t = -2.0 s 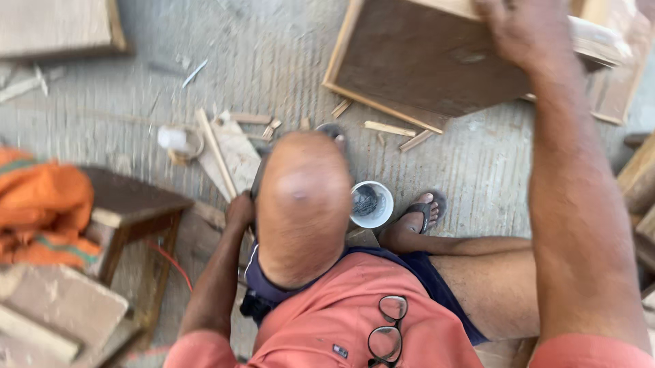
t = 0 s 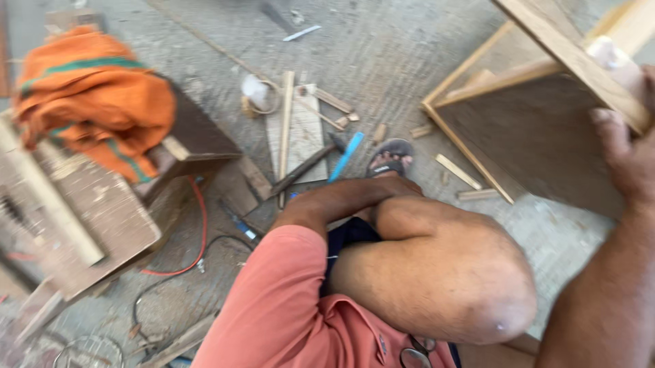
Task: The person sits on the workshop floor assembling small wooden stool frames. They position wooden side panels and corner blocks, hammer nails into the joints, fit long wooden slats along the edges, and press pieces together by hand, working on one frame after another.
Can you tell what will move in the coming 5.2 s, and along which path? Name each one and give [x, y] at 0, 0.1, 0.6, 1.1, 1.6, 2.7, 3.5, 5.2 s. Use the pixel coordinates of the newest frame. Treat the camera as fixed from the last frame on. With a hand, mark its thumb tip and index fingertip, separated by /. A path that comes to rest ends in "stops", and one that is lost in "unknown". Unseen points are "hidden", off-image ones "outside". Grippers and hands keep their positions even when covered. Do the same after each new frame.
white plastic cup of nails: hidden hidden [368, 102] [358, 81] stops
long wooden slat: hidden [568, 64] [571, 75] [518, 70] [410, 88] [477, 37] outside [517, 8]
wooden stool frame with dark top: hidden [542, 133] [541, 132] [554, 128] [558, 119] [592, 133] [616, 158] [622, 168]
left hand: [417, 218]/[427, 212] [424, 207]/[436, 199] [351, 107]/[345, 89] [403, 38]/[400, 34] [426, 10]/[427, 10] [390, 117]/[387, 113] [581, 55]/[598, 48] [591, 69]/[636, 62]

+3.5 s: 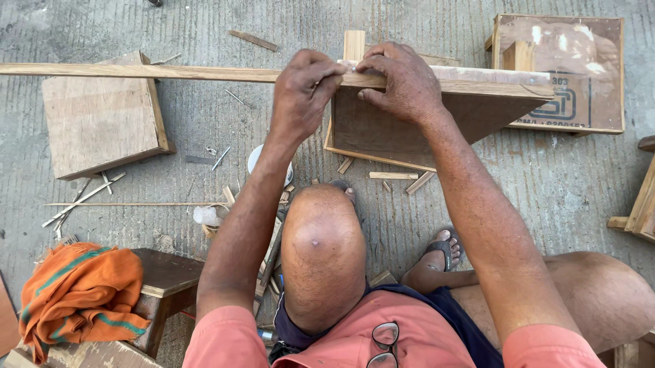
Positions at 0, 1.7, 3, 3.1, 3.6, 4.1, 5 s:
hammer with dark wooden handle: hidden hidden [286, 179] [280, 146] [300, 89] [290, 86] [295, 100]
long wooden slat: [268, 76] [294, 78] [336, 83] [319, 80] [312, 83] [312, 83] hidden
wooden stool frame with dark top: [430, 107] [435, 110] [418, 116] [422, 116] [430, 116] [432, 116] hidden
left hand: [339, 78]/[343, 70] [353, 79]/[365, 64] [293, 215]/[285, 199] [290, 193]/[284, 166] [282, 137]/[273, 89] [278, 129]/[273, 76] [283, 158]/[268, 104]
right hand: [363, 97]/[362, 70] [364, 78]/[364, 68] [367, 85]/[384, 77] [362, 84]/[377, 79] [352, 87]/[358, 77] [349, 86]/[355, 79] unknown

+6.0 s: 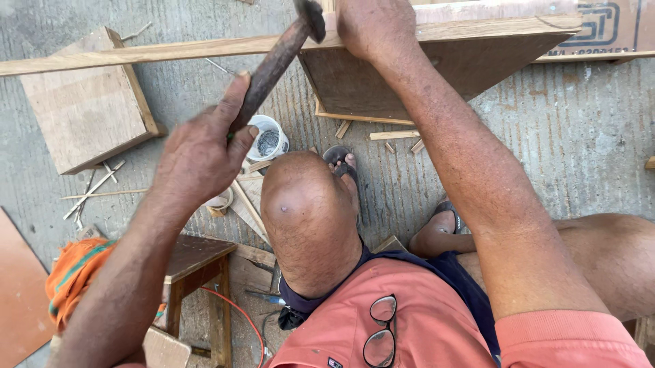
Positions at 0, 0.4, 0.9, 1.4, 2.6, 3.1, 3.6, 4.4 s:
hammer with dark wooden handle: [271, 70] [267, 70] [231, 62] [88, 66] [272, 145] [323, 192] [323, 192] hidden
long wooden slat: [274, 44] [275, 44] [287, 46] [282, 45] [274, 42] [283, 39] [293, 36] [307, 47]
wooden stool frame with dark top: [425, 66] [427, 66] [425, 68] [424, 65] [423, 58] [383, 68] [394, 57] [393, 59]
left hand: [253, 120]/[223, 53] [246, 129]/[226, 78] [235, 127]/[202, 82] [236, 124]/[213, 76] [279, 174]/[262, 147] [311, 193]/[309, 198] [284, 130]/[284, 132] [280, 143]/[279, 141]
right hand: [352, 14]/[353, 12] [352, 14]/[355, 12] [349, 12]/[351, 11] [342, 8]/[346, 12] [346, 4]/[354, 16] outside outside [525, 38]/[524, 6]

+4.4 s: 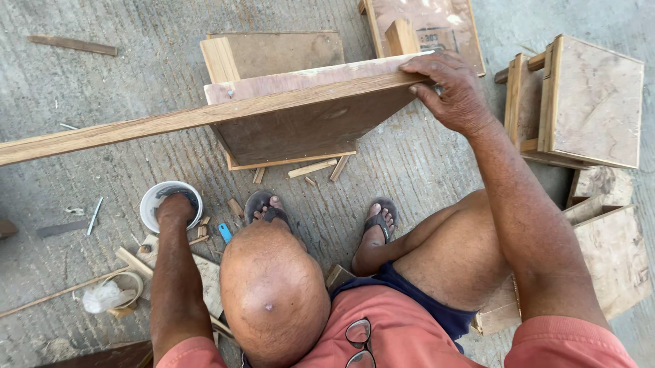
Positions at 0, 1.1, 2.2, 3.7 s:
long wooden slat: [215, 112] [199, 116] [192, 124] [148, 113]
left hand: [190, 206]/[187, 203] [181, 193]/[180, 185] [371, 74]/[377, 67] [280, 145]/[279, 123]
right hand: [409, 90]/[405, 67] [415, 91]/[409, 70] [380, 85]/[379, 63] [387, 72]/[390, 75]

